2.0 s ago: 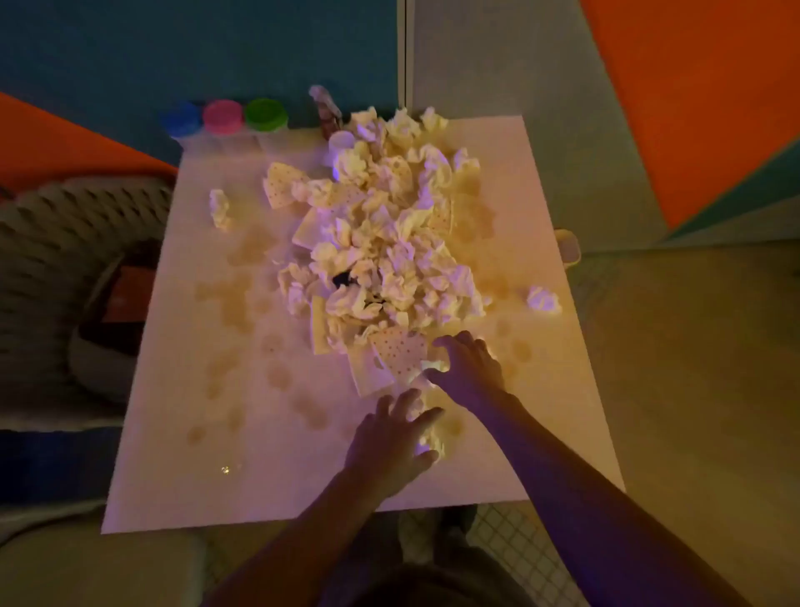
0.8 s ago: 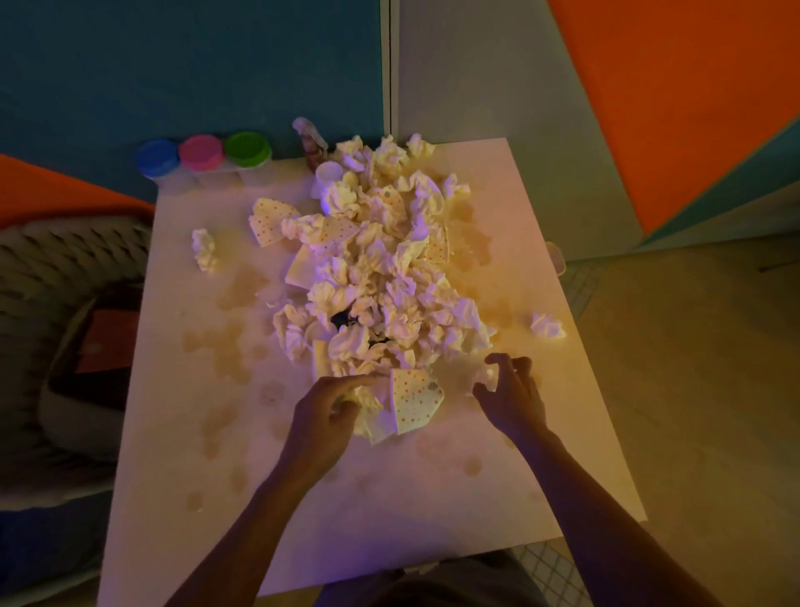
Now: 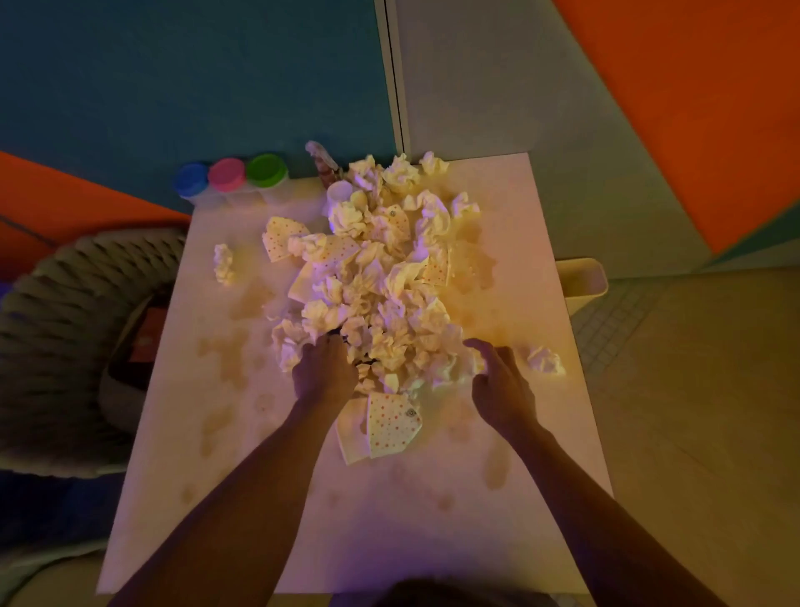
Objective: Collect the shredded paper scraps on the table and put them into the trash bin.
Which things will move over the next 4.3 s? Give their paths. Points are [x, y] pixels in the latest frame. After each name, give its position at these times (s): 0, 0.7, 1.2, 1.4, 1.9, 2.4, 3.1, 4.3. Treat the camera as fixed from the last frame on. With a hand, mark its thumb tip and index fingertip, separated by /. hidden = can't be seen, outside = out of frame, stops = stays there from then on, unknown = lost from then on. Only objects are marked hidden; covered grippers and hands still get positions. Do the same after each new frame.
bunch of crumpled white paper scraps: [338, 351] [345, 342] hidden hidden hidden hidden hidden [320, 335]
bunch of crumpled white paper scraps: [475, 363] [451, 332] [472, 325] [484, 329] [529, 357] [528, 377] [442, 374] [410, 368]
left hand: [344, 364]/[338, 348] [348, 348]/[351, 337] [398, 359]/[377, 337] [392, 358]/[389, 341] [408, 336]/[398, 329] [425, 330]/[440, 294] [417, 319]/[410, 309] [310, 345]/[315, 351]
right hand: [485, 380]/[465, 343] [452, 338]/[451, 329] [478, 328]/[479, 321] [491, 328]/[483, 320] [520, 327]/[521, 329] [529, 371]/[529, 342] [424, 369]/[440, 347] [398, 370]/[411, 329]

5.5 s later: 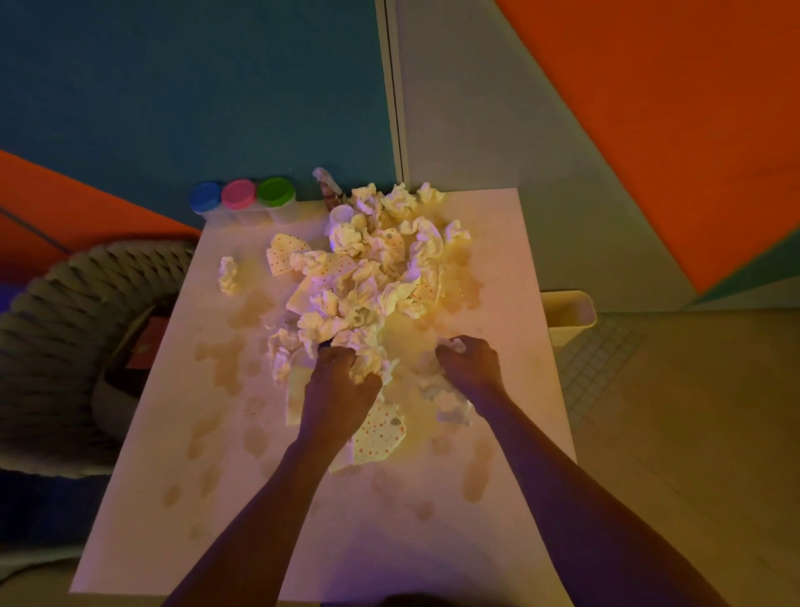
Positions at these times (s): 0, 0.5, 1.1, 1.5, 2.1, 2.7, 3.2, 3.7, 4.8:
bunch of crumpled white paper scraps: [366, 365] [408, 403] [402, 393] [384, 371] [394, 375] [541, 413] [688, 418] [700, 342] [658, 237]
bunch of crumpled white paper scraps: [448, 369] [472, 361] [442, 357] [421, 372] [461, 391] [628, 433] [759, 448] [776, 377] [703, 265]
left hand: [375, 375]/[361, 362] [417, 411]/[407, 390] [412, 401]/[404, 366] [396, 379]/[399, 363] [417, 378]/[391, 400] [537, 406]/[542, 391] [687, 410]/[657, 396] [698, 342]/[678, 336] [661, 243]/[649, 235]
right hand: [443, 347]/[443, 360] [463, 330]/[471, 346] [430, 345]/[436, 340] [404, 348]/[396, 350] [448, 374]/[455, 363] [612, 399]/[624, 409] [753, 438]/[770, 428] [770, 372]/[768, 355] [699, 242]/[689, 244]

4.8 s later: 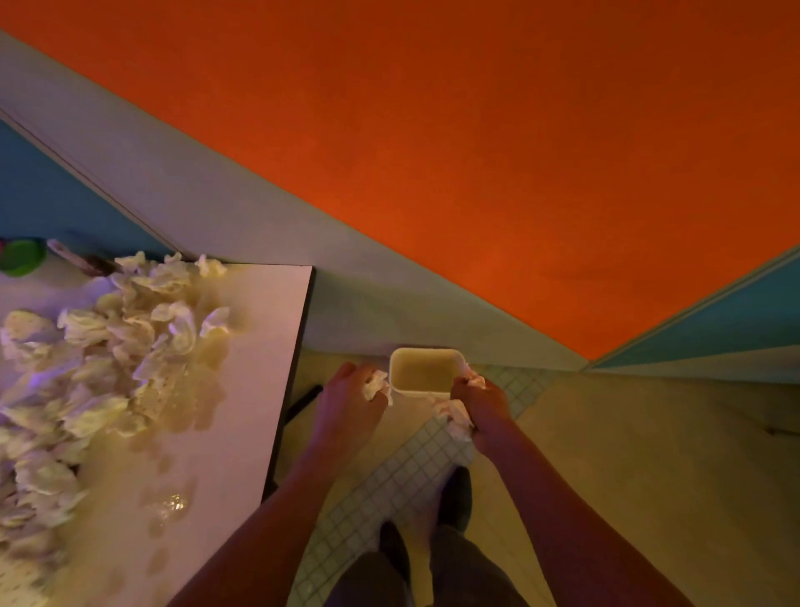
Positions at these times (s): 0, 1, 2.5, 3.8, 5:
bunch of crumpled white paper scraps: [376, 386] [394, 363] [424, 378] [413, 377] [413, 377]
bunch of crumpled white paper scraps: [459, 407] [461, 393] [436, 377] [424, 376] [424, 376]
small white paper scrap: hidden [408, 389] [408, 389] [417, 427] hidden
left hand: [385, 390]/[379, 376] [401, 365]/[395, 355] [427, 372]/[426, 365] [410, 442]/[415, 438] [418, 381]/[420, 367]
right hand: [452, 381]/[451, 377] [451, 365]/[461, 370] [434, 367]/[438, 361] [427, 377]/[429, 379] [428, 375]/[429, 380]

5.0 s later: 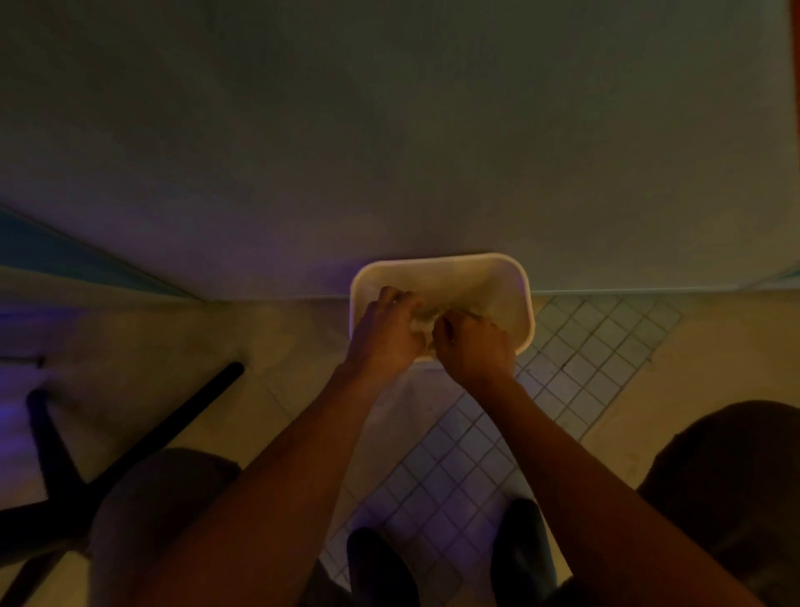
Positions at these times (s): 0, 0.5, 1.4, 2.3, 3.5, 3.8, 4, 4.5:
left hand: [419, 334]/[421, 304] [410, 343]/[408, 290] unknown
right hand: [442, 319]/[445, 330] [463, 315]/[469, 299] unknown

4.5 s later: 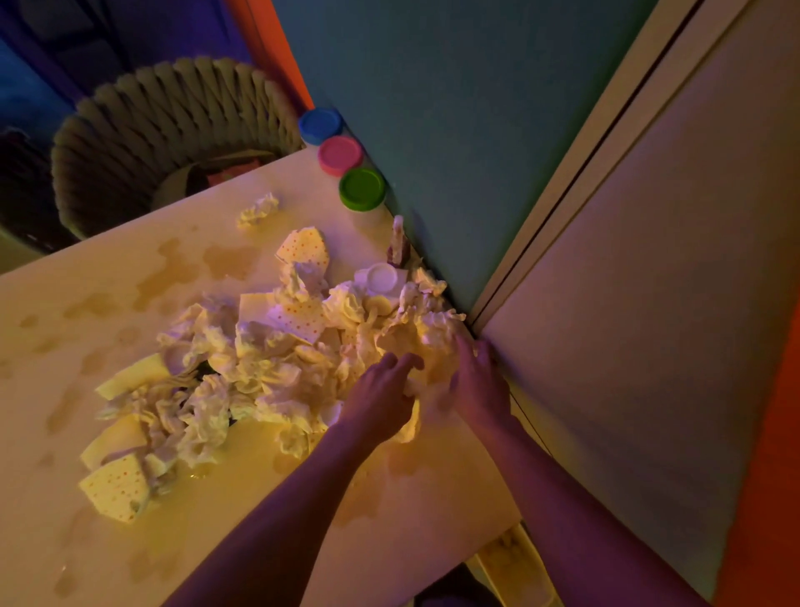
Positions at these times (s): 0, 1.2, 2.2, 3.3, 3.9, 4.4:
wad of crumpled white tissues: [409, 400] [407, 341] [383, 337] [306, 401] [329, 437] [336, 438]
wad of crumpled white tissues: [448, 382] [438, 337] [428, 314] [410, 344] [367, 404] [365, 371]
left hand: [407, 393]/[420, 367] [422, 312]/[439, 277] [380, 325]/[379, 302] [311, 389]/[308, 376] [339, 422]/[345, 387] [335, 419]/[344, 397]
right hand: [458, 380]/[456, 333] [425, 346]/[436, 312] [419, 323]/[431, 308] [400, 351]/[409, 336] [355, 419]/[359, 390] [354, 385]/[359, 342]

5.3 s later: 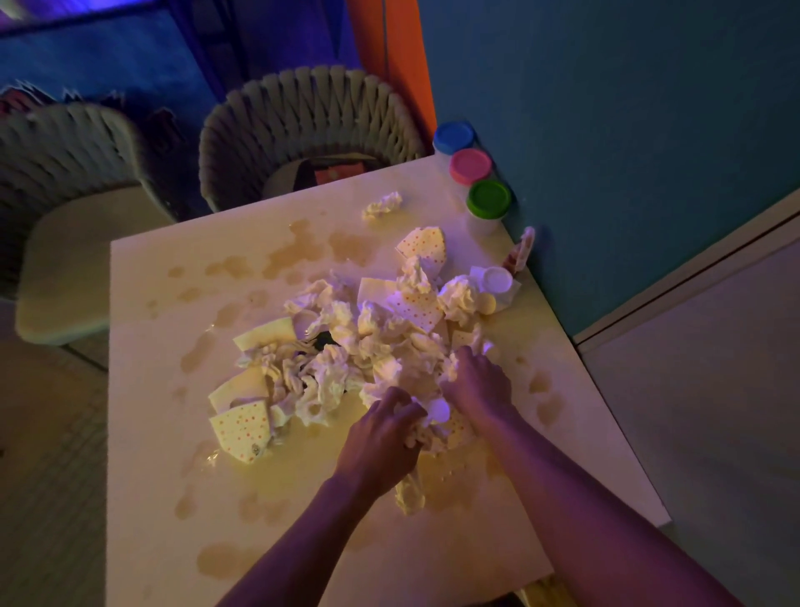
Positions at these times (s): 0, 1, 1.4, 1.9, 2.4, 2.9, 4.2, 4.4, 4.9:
wad of crumpled white tissues: [418, 444] [414, 437] [473, 463] outside outside outside [551, 585] [547, 576] [533, 569]
wad of crumpled white tissues: [455, 365] [479, 415] [543, 480] outside outside outside [559, 600] [553, 590] [542, 577]
left hand: [418, 441]/[425, 421] [412, 444]/[419, 411] [471, 468]/[485, 442] outside outside outside [549, 590]/[555, 584] [544, 578]/[547, 573] [521, 579]/[543, 558]
right hand: [444, 381]/[459, 357] [469, 424]/[483, 403] [529, 490]/[541, 476] outside outside outside [547, 596]/[550, 595] [539, 588]/[550, 586] [525, 582]/[548, 576]

